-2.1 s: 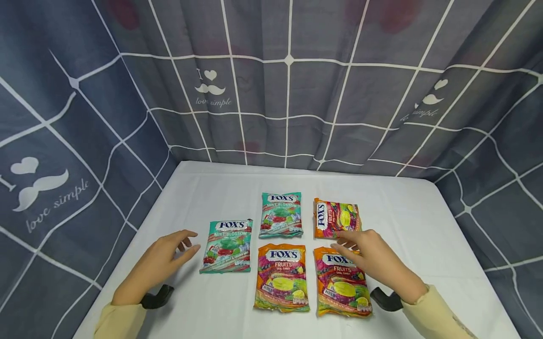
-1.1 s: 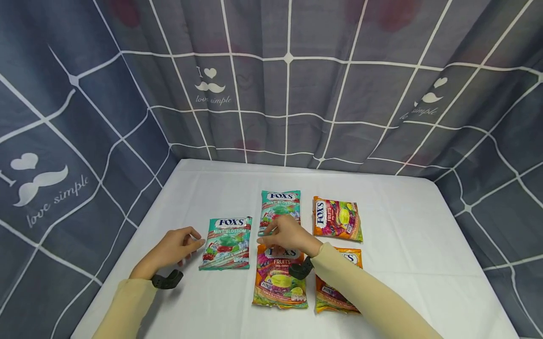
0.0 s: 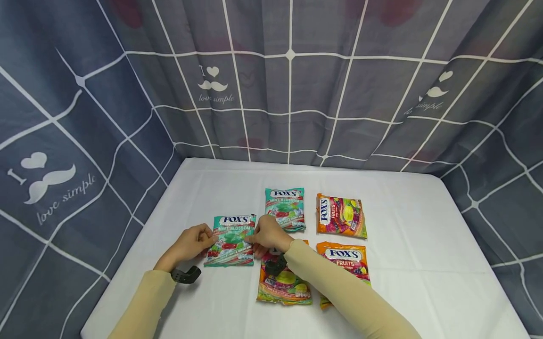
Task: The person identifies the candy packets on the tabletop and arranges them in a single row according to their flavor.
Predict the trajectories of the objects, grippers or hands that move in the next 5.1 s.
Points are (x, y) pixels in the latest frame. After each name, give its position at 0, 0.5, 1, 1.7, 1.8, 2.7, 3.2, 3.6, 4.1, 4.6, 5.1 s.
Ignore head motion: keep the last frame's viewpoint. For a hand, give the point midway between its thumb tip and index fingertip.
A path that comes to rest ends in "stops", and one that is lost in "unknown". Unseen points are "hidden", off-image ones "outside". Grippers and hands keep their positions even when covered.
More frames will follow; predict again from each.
teal Fox's mint candy packet: (232, 240) (229, 235) (218, 216) (204, 194) (202, 192) (198, 191) (199, 192) (198, 192) stops
left hand: (211, 242) (209, 235) (198, 215) (185, 191) (182, 190) (177, 189) (176, 190) (177, 190) (195, 179) (242, 191) (267, 206)
right hand: (246, 246) (243, 241) (231, 220) (216, 196) (213, 195) (206, 196) (208, 199) (210, 197) (230, 195) (269, 190) (300, 200)

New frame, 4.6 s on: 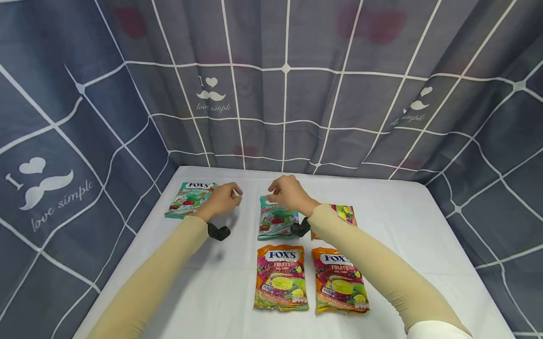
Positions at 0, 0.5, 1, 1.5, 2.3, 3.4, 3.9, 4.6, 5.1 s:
teal Fox's mint candy packet: (278, 218) (278, 218) (280, 216) (279, 216) (279, 214) (258, 200) (244, 196) (238, 199) (237, 199)
left hand: (238, 196) (262, 211) (261, 222) (262, 220) (263, 217) (240, 203) (225, 200) (217, 203) (216, 204)
right hand: (264, 196) (295, 205) (294, 220) (294, 221) (294, 219) (272, 206) (256, 203) (246, 205) (246, 206)

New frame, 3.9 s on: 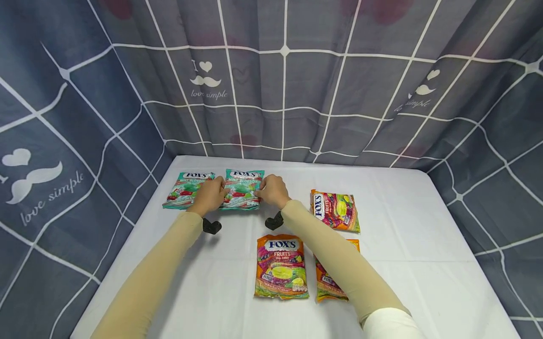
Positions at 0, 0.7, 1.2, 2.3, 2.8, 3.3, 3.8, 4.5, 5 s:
left hand: (223, 191) (215, 194) (214, 195) (214, 196) (214, 193) (235, 187) (269, 189) (302, 205) (312, 210)
right hand: (255, 194) (245, 197) (245, 198) (246, 198) (249, 196) (263, 192) (310, 186) (358, 200) (356, 210)

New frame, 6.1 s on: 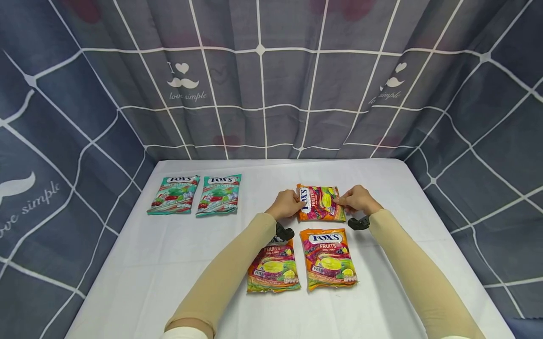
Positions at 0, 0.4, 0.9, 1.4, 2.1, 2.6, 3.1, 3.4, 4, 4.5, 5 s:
orange Fox's fruits candy packet: (321, 203) (320, 203) (318, 203) (308, 199) (289, 190) (277, 188) (274, 189) (271, 190) stops
left hand: (301, 205) (300, 204) (298, 203) (288, 197) (272, 180) (264, 173) (267, 170) (264, 172) stops
right hand: (337, 203) (338, 203) (335, 204) (326, 201) (303, 200) (285, 200) (275, 202) (268, 203) (264, 204) stops

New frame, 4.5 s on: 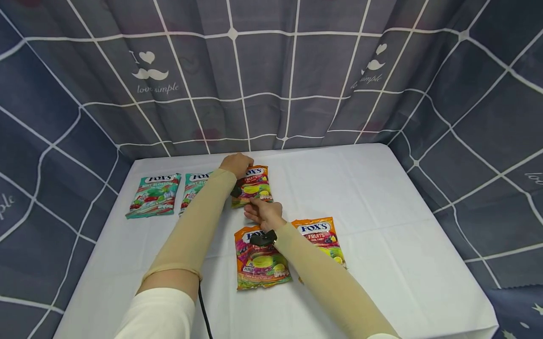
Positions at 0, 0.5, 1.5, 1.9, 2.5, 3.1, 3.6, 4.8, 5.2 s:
left hand: (246, 170) (245, 170) (252, 171) (247, 199) (231, 248) (234, 262) (236, 261) stops
right hand: (249, 200) (249, 202) (258, 217) (270, 229) (278, 250) (276, 257) (276, 256) stops

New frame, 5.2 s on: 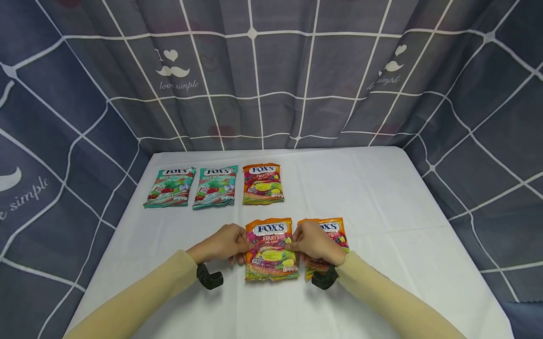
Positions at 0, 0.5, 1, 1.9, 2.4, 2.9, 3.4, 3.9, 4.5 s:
orange Fox's fruits candy packet: (271, 250) (280, 233) (292, 214) (307, 186) stops
left hand: (249, 251) (256, 234) (270, 215) (287, 188) (293, 182) stops
right hand: (288, 250) (297, 233) (309, 214) (324, 185) (328, 178) (327, 178) (326, 179) (326, 180) (332, 181)

